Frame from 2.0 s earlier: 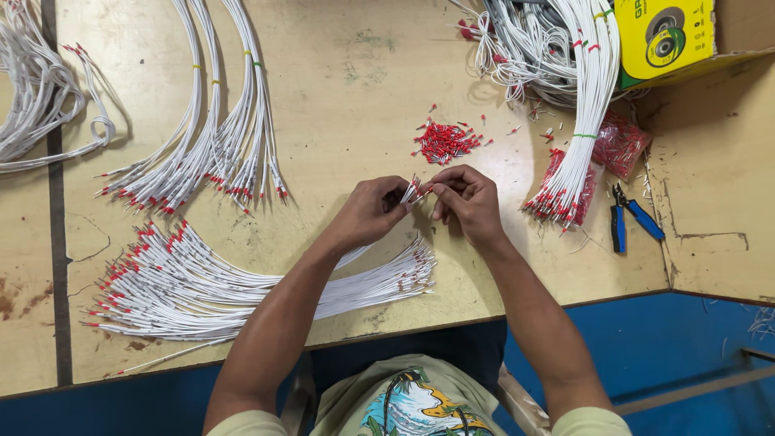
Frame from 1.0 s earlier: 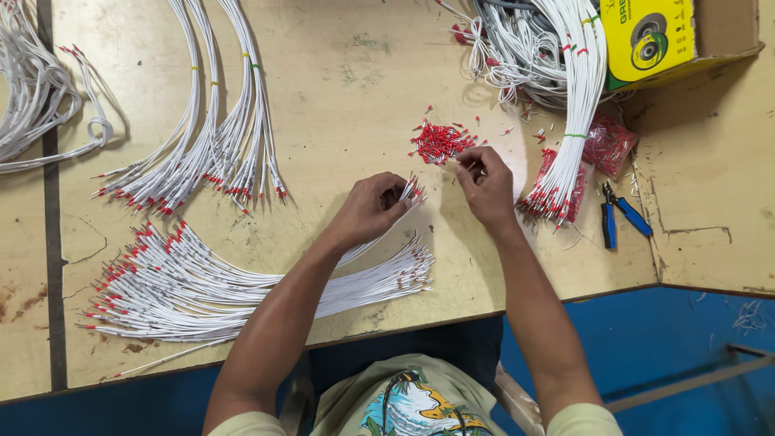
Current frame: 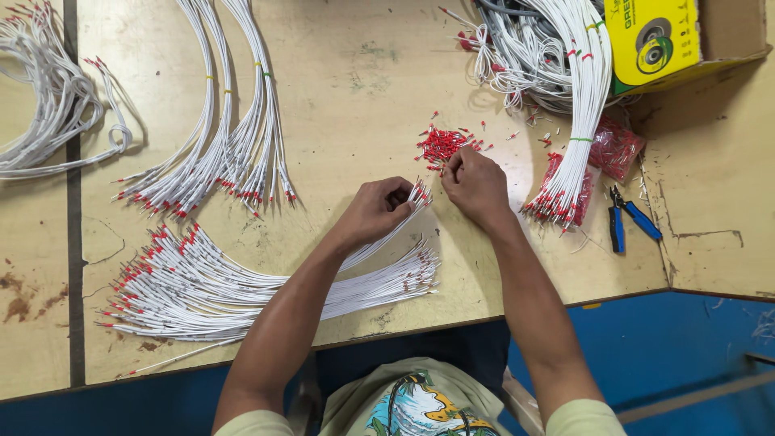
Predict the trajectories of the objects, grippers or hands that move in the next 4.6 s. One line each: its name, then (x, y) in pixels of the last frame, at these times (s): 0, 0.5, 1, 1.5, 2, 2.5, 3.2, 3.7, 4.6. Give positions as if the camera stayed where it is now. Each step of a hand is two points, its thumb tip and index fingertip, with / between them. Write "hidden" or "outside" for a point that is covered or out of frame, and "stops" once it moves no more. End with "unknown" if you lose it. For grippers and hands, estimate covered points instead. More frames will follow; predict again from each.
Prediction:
right hand: (445, 171)/(454, 170) (440, 186)/(436, 178) (443, 183)/(438, 179) (439, 186)/(435, 181) (449, 187)/(448, 181) (479, 400)/(485, 399) (485, 413)/(484, 408) (491, 423)/(487, 414) (441, 172)/(456, 173)

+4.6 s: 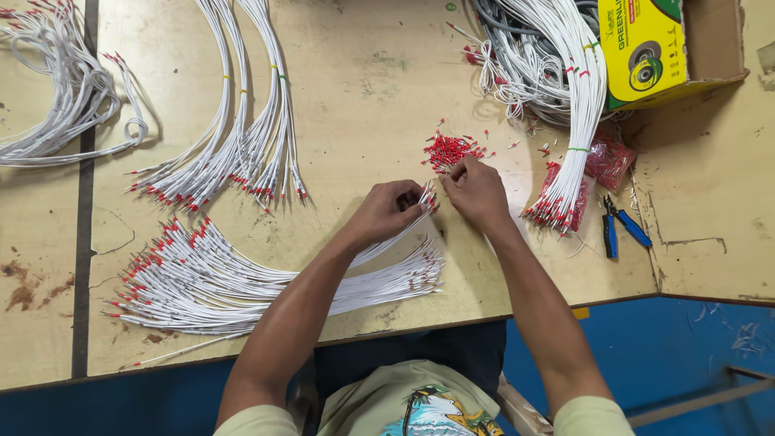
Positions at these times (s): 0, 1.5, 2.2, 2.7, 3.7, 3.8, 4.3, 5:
right hand: (443, 179)/(457, 180) (442, 190)/(438, 183) (456, 179)/(457, 177) (443, 183)/(453, 183) (439, 187)/(436, 185) (439, 188)/(436, 186) (431, 196)/(431, 191) (432, 178)/(437, 172)

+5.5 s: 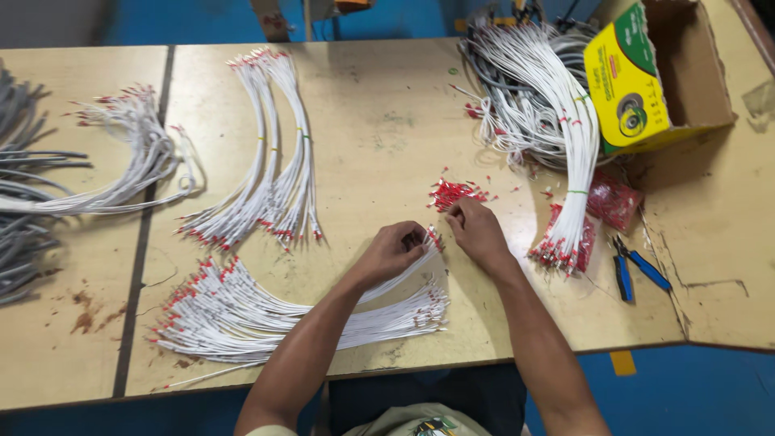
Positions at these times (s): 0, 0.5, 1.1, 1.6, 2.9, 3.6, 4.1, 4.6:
small red ferrule: hidden hidden (447, 204) (455, 207) (435, 229) hidden hidden hidden
right hand: (449, 218)/(452, 213) (447, 210)/(454, 204) (451, 207)/(458, 208) (461, 203)/(463, 205) (444, 225)/(443, 222) stops

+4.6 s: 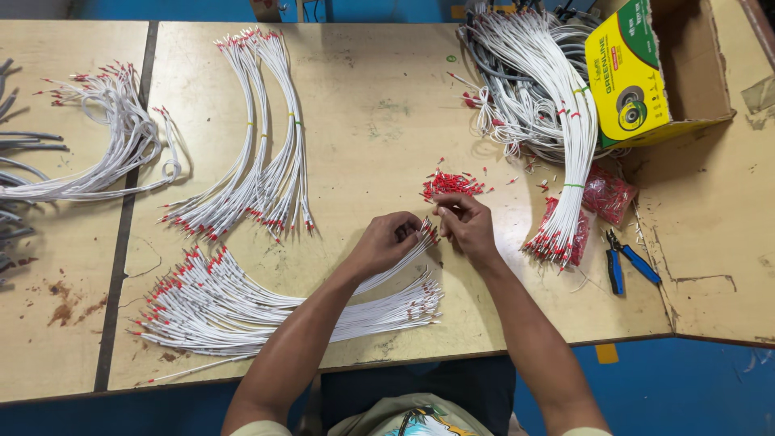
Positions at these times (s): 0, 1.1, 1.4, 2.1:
small red ferrule: (435, 206) (428, 221) hidden hidden
left hand: (419, 235)/(418, 230) (419, 237)/(419, 230) (412, 221)/(403, 224) (358, 275)/(355, 272)
right hand: (439, 210)/(437, 199) (433, 219)/(428, 212) (450, 202)/(447, 194) (445, 201)/(441, 196)

